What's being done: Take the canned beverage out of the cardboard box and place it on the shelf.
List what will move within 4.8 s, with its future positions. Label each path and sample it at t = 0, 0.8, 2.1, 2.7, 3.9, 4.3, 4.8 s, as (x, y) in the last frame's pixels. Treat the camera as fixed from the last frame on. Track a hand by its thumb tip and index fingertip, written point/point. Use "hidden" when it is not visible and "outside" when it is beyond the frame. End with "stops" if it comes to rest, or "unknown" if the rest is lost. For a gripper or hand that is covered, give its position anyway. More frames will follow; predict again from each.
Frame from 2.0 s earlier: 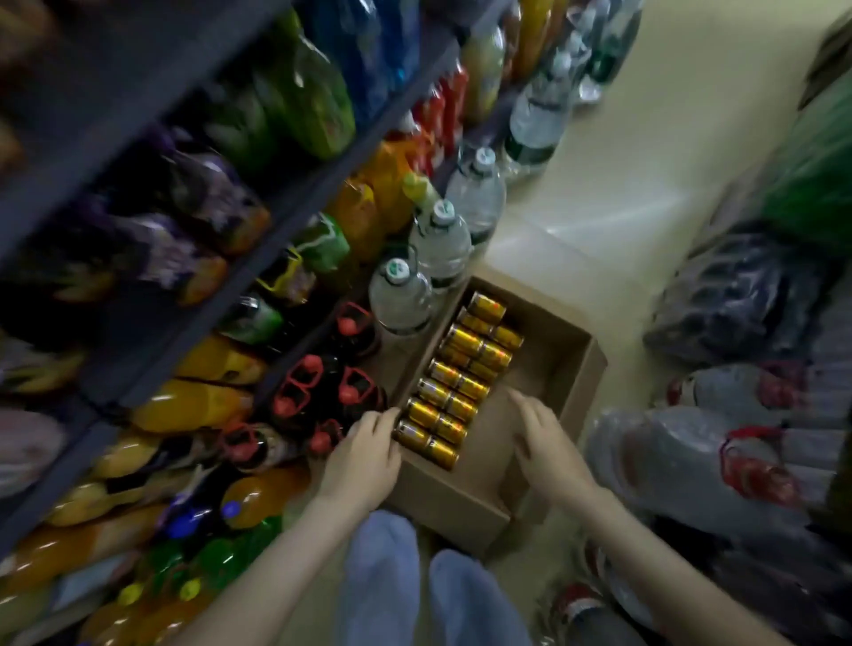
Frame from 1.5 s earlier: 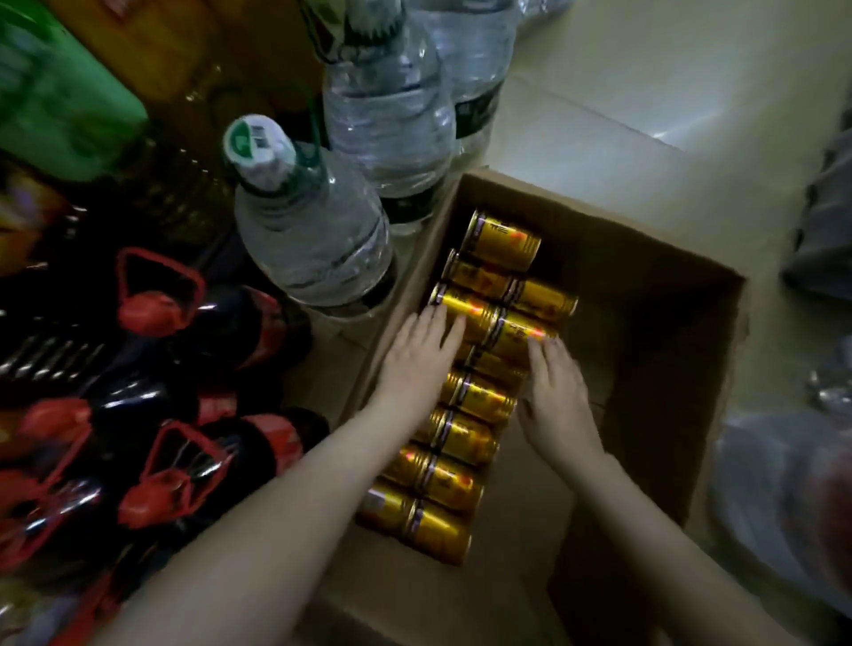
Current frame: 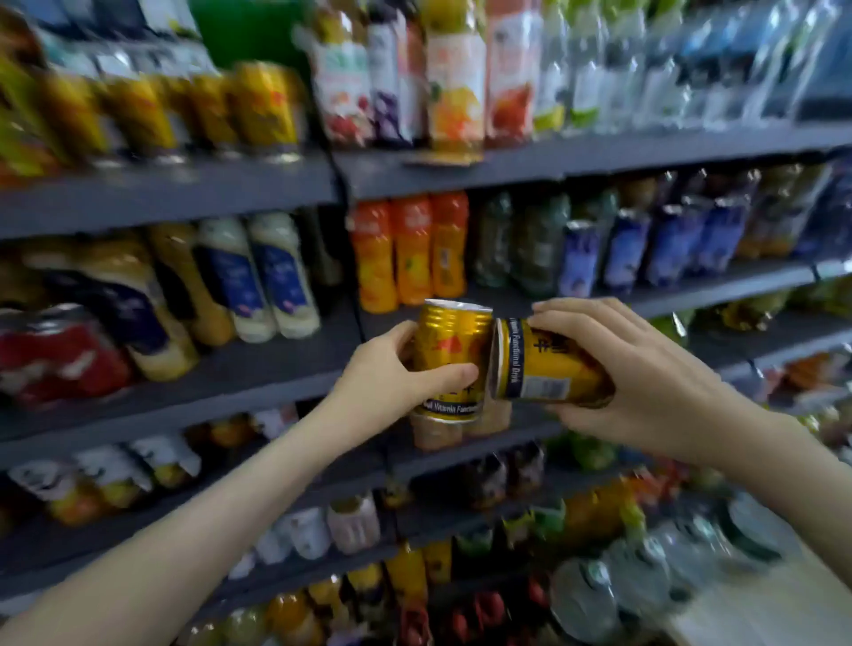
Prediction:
gold Red Bull can: (451, 360) (69, 97) (137, 129) (162, 133) (157, 131) stops
gold Red Bull can: (549, 362) (258, 126) (246, 140) (247, 139) (244, 135) (237, 130) (237, 130)
left hand: (480, 373)/(453, 336) (82, 81)/(69, 74) (168, 120)/(129, 105) (168, 111)/(142, 94) (129, 89)/(103, 42) (340, 325)/(344, 305) (599, 635)/(593, 613)
right hand: (548, 408)/(527, 316) (224, 150)/(201, 75) (222, 121)/(181, 80) (202, 118)/(203, 70) (200, 111)/(187, 51) (374, 312)/(377, 299) outside

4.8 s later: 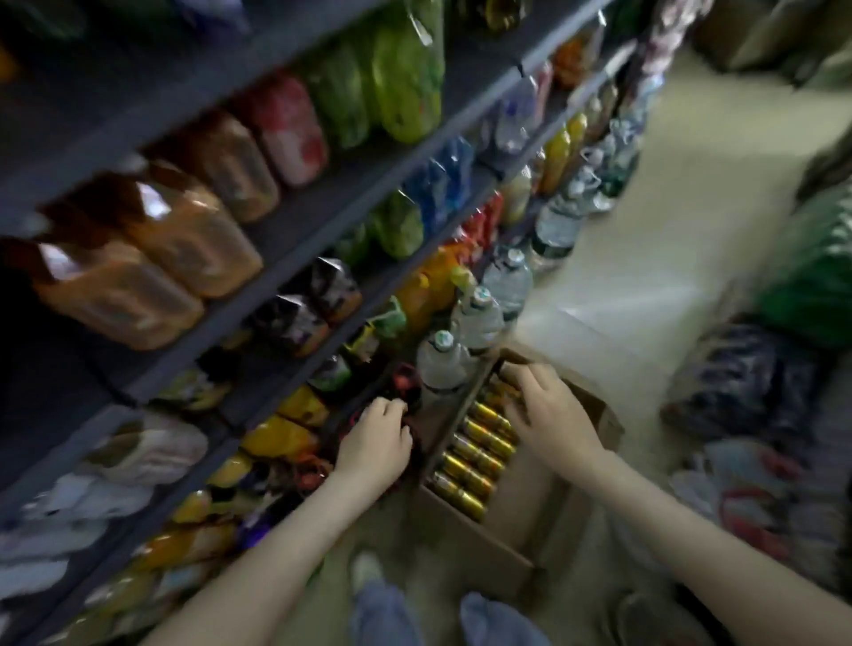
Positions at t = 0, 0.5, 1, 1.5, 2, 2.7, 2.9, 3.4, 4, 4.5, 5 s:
gold Red Bull can: hidden (512, 369) (517, 374) (506, 374) (296, 364) hidden hidden hidden hidden hidden hidden
gold Red Bull can: hidden (525, 392) (524, 396) (532, 404) (442, 366) hidden hidden hidden hidden hidden hidden
left hand: (409, 415)/(404, 396) (471, 442)/(483, 420) (509, 375)/(509, 370) (508, 401)/(493, 381) (346, 355)/(337, 340) unknown
right hand: (504, 398)/(502, 375) (539, 463)/(543, 440) (524, 417)/(531, 390) (527, 432)/(535, 392) (433, 410)/(448, 320) unknown

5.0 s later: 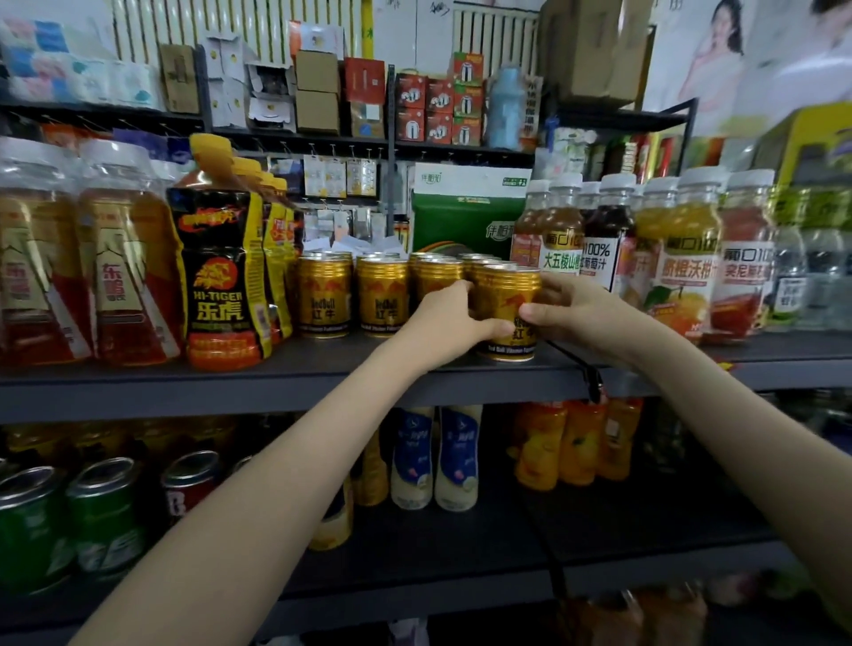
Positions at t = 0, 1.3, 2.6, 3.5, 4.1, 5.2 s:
gold Red Bull can: hidden hidden outside outside outside (341, 333)
gold Red Bull can: hidden hidden outside outside outside (498, 306)
left hand: (520, 324)/(482, 286) outside outside outside outside (400, 320)/(293, 271)
right hand: (517, 316)/(506, 292) outside outside outside outside (500, 334)/(487, 227)

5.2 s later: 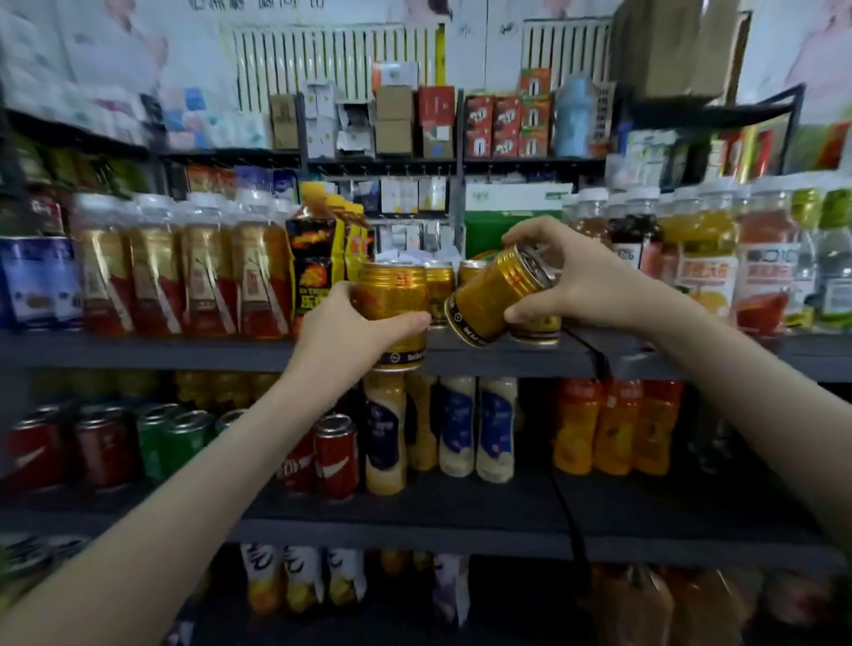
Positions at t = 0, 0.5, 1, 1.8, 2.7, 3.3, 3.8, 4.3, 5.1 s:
gold Red Bull can: (393, 314) (406, 299) (415, 306) (419, 305) (428, 305) stops
gold Red Bull can: (498, 296) (469, 305) (475, 306) (484, 305) stops
left hand: (429, 305)/(364, 275) (437, 297)/(400, 284) (440, 294)/(405, 252) (445, 281)/(401, 272) (446, 284)/(436, 270) (546, 385)/(544, 349) outside outside outside
right hand: (501, 316)/(497, 241) (478, 303)/(442, 268) (454, 283)/(464, 273) (476, 298)/(467, 263) (484, 299)/(462, 261) (574, 379)/(568, 344) outside outside outside

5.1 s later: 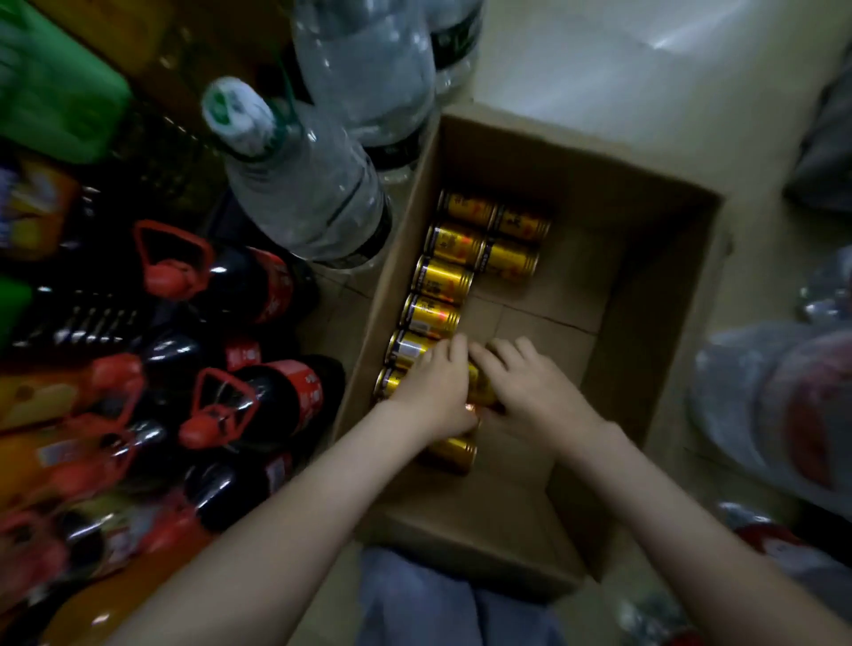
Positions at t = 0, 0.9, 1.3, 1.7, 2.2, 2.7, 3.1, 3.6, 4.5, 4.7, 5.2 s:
gold Red Bull can: (410, 350) (410, 350) (410, 350) (410, 350) (410, 350) (410, 350) (410, 350) (410, 350) (410, 350) (410, 350) (426, 360)

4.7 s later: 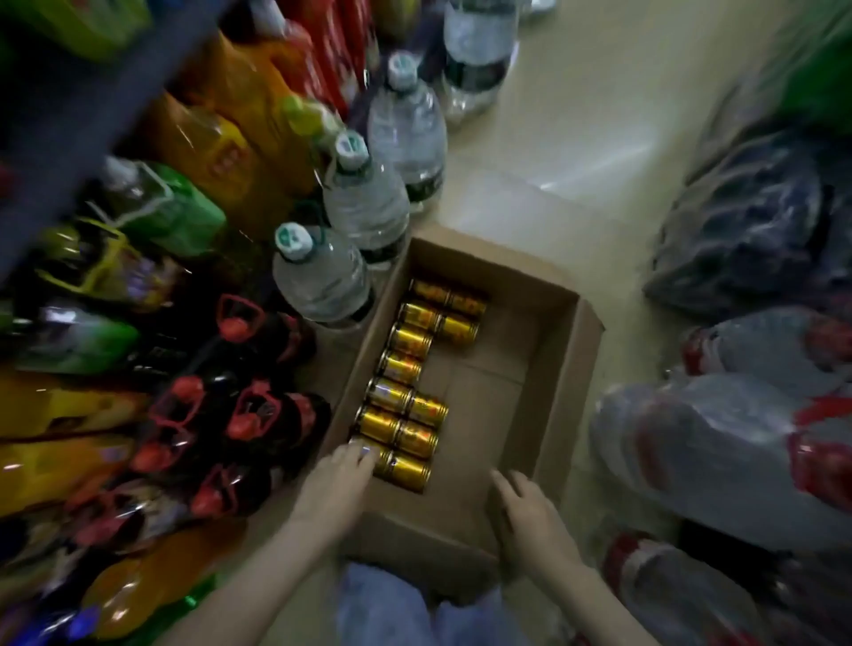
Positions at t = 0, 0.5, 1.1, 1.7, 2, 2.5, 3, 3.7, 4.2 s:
gold Red Bull can: (389, 396) (397, 397) (406, 395) (433, 405) (371, 409) hidden hidden hidden hidden
gold Red Bull can: (427, 410) (425, 404) (465, 405) (474, 417) (460, 423) hidden hidden hidden hidden
left hand: (351, 504)/(371, 459) (392, 402)/(418, 383) (406, 423)/(422, 398) (446, 413)/(448, 381) (402, 411)/(374, 356) unknown
right hand: (513, 512)/(490, 458) (441, 423)/(419, 390) (472, 434)/(474, 389) (484, 443)/(481, 403) (477, 464)/(478, 381) unknown

